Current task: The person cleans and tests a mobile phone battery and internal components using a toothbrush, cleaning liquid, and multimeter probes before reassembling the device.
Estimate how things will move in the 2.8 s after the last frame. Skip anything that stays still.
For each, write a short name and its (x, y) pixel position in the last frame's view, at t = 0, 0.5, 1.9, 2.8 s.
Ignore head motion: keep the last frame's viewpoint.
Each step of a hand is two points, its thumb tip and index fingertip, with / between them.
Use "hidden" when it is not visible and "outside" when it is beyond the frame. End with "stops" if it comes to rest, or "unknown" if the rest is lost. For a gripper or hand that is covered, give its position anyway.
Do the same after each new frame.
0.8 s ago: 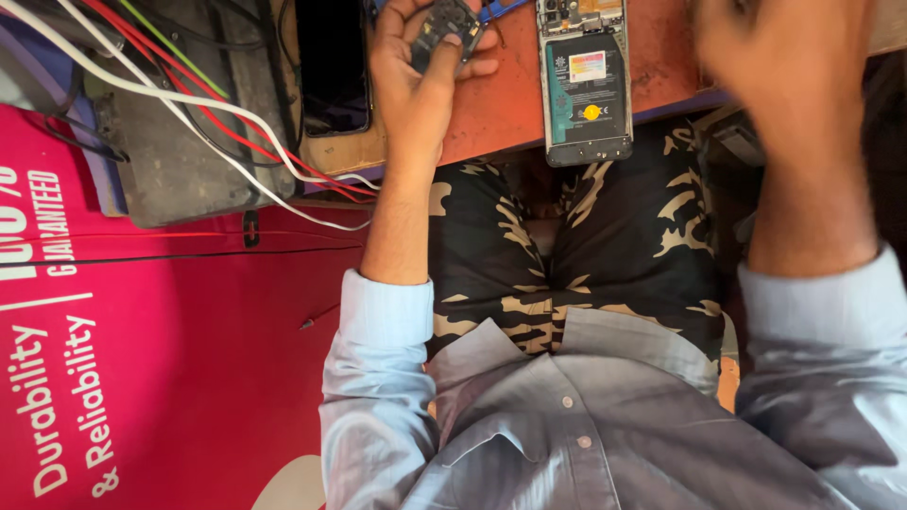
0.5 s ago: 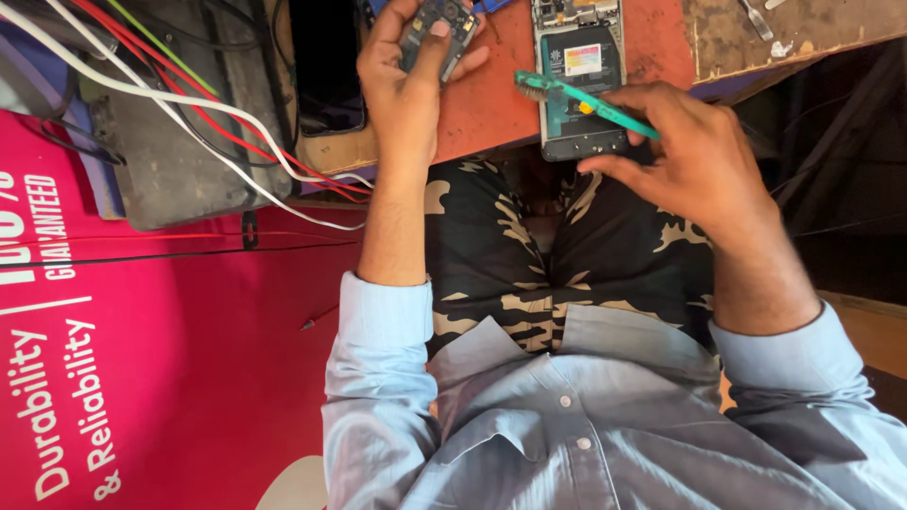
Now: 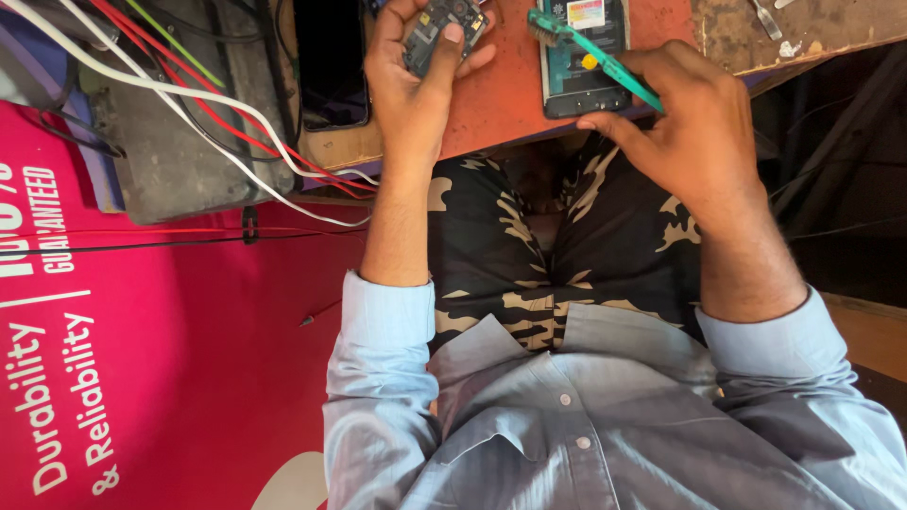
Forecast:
small dark circuit board: (444, 34) (464, 56) stops
green toothbrush: (601, 61) (523, 70) (527, 85) (520, 95)
left hand: (454, 29)/outside (475, 56)/(473, 13) (464, 54)/(467, 21) (469, 56)/(470, 22)
right hand: (582, 127)/(620, 71) (574, 142)/(549, 79) (572, 152)/(549, 96) (554, 170)/(539, 107)

